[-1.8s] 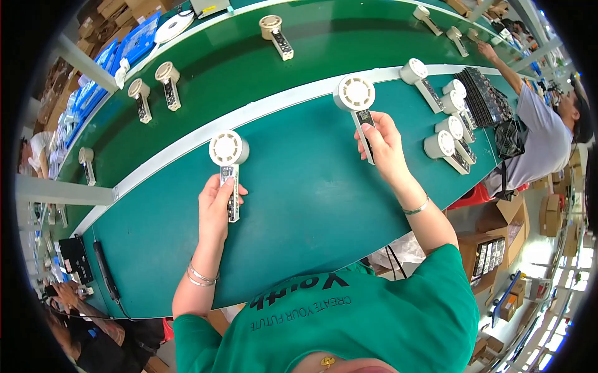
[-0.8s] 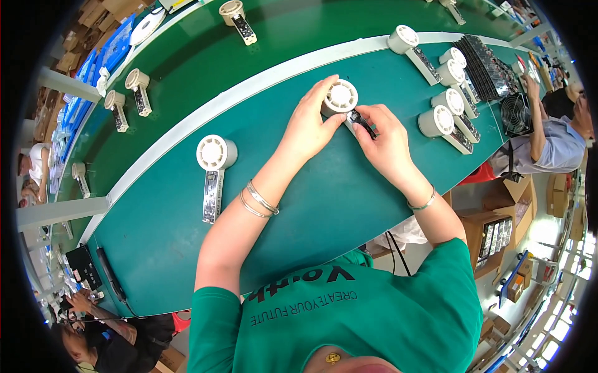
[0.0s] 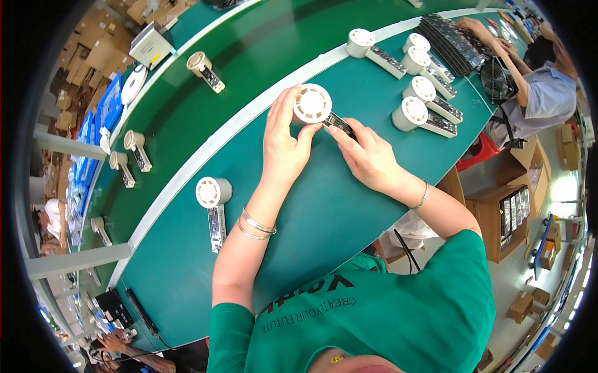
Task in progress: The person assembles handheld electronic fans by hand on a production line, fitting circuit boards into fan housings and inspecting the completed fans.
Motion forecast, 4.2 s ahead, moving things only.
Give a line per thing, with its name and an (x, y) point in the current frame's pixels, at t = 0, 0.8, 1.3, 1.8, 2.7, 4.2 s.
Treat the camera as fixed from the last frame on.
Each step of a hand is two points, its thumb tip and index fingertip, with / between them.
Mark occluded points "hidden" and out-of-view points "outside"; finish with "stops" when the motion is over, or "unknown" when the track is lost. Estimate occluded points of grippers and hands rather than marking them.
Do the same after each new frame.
white handheld fan with exposed circuit board: (324, 114) (508, 16) hidden (384, 69) (308, 164) (311, 162)
left hand: (315, 123)/(297, 87) (230, 196)/(192, 168) (223, 206)/(187, 182) (269, 202)/(239, 169) (300, 169)/(289, 142) (307, 195)/(312, 174)
right hand: (348, 146)/(332, 127) (492, 42)/(513, 34) (544, 69)/(554, 57) (407, 119)/(409, 85) (318, 174)/(319, 160) (326, 161)/(324, 155)

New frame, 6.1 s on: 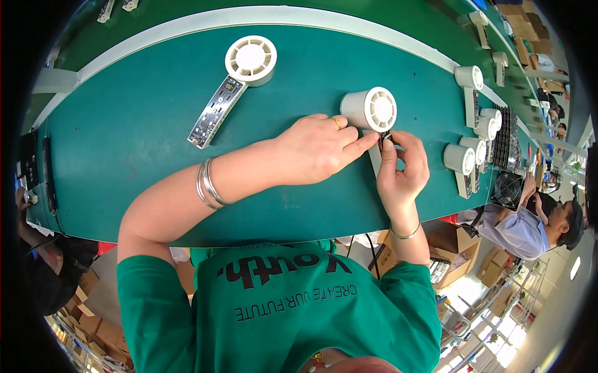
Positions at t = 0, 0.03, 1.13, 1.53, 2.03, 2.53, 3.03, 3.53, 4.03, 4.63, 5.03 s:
white handheld fan with exposed circuit board: (376, 129) (376, 129) (372, 129) (372, 129) (369, 131) (371, 131) (364, 132) (365, 136) (361, 127) (349, 141) (319, 54)
white handheld fan with exposed circuit board: (237, 81) (237, 81) (237, 81) (237, 81) (237, 81) (237, 81) (237, 81) (237, 81) (237, 81) (242, 79) (216, 35)
left hand: (344, 149)/(373, 135) (343, 149)/(372, 135) (340, 151)/(367, 137) (337, 149)/(366, 136) (328, 147)/(362, 143) (325, 156)/(357, 144) (324, 157)/(343, 140) (331, 156)/(349, 142) (330, 156)/(357, 137) (235, 109)/(223, 89) (218, 60)/(221, 53)

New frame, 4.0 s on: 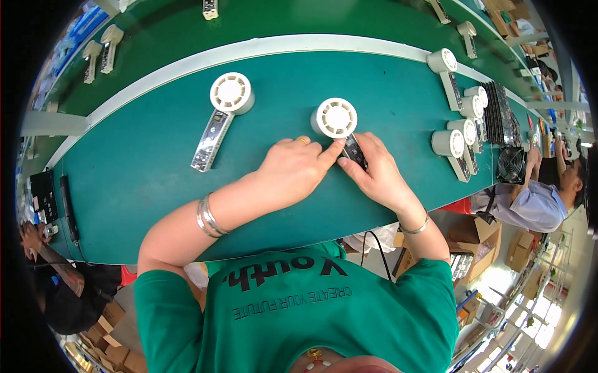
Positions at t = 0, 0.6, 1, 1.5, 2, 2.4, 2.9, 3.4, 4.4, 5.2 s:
white handheld fan with exposed circuit board: (344, 135) (336, 149) (290, 79) (256, 35) (263, 49) (266, 48) (268, 49) (267, 51) (263, 54) (281, 52)
white handheld fan with exposed circuit board: (224, 112) (233, 111) (203, 79) (187, 56) (207, 66) (205, 69) (208, 68) (205, 70) hidden (220, 63)
left hand: (321, 165)/(340, 144) (233, 137)/(221, 121) (211, 99)/(213, 92) (182, 76)/(193, 59) (205, 84)/(212, 73) stops
right hand: (347, 160)/(350, 143) (337, 169)/(352, 147) (292, 104)/(290, 86) (263, 55)/(256, 42) (268, 64)/(262, 53) (270, 64)/(265, 52) (271, 65)/(266, 52) (271, 66)/(266, 52) (267, 71)/(263, 55) (277, 67)/(273, 56)

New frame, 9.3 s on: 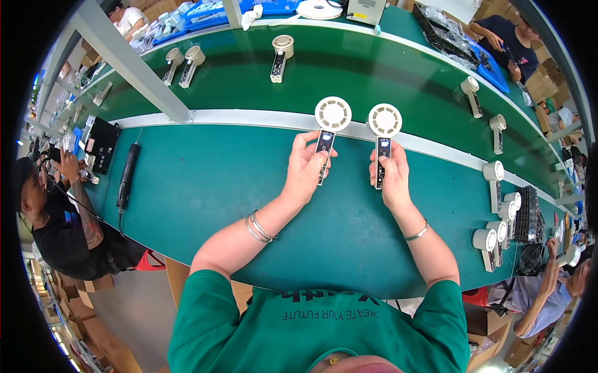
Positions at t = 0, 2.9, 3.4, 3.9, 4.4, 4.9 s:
white handheld fan with exposed circuit board: (384, 137) hidden hidden (384, 180) stops
white handheld fan with exposed circuit board: (328, 131) (95, 363) (87, 240) (311, 141) (410, 184) (499, 195)
left hand: (326, 152)/(322, 135) (117, 355)/(87, 341) (152, 289)/(100, 245) (310, 174)/(301, 137) (402, 215)/(400, 175) (427, 228)/(438, 175)

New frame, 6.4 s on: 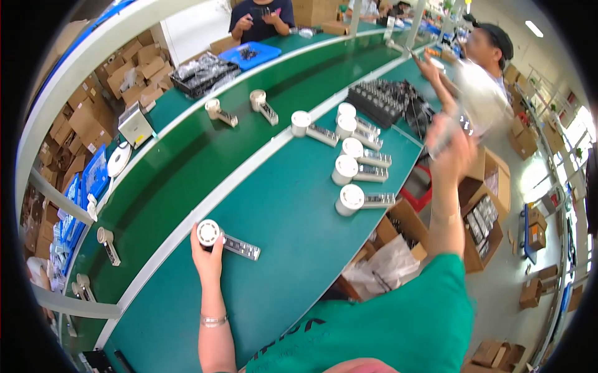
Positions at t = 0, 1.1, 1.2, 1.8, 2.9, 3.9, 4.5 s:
white handheld fan with exposed circuit board: (222, 241) (222, 245) (219, 250) (223, 250) outside (175, 279) (185, 225)
white handheld fan with exposed circuit board: (470, 114) (417, 107) (502, 224) (331, 156) (393, 171) hidden hidden
left hand: (220, 236)/(198, 223) (229, 246)/(198, 232) (225, 250)/(193, 238) (234, 258)/(206, 244) (182, 370)/(171, 355) (181, 287)/(181, 280) (191, 241)/(191, 227)
right hand: (473, 136)/(461, 126) (473, 196)/(456, 155) (448, 168)/(422, 141) (329, 181)/(318, 175) (351, 202)/(335, 191) unknown

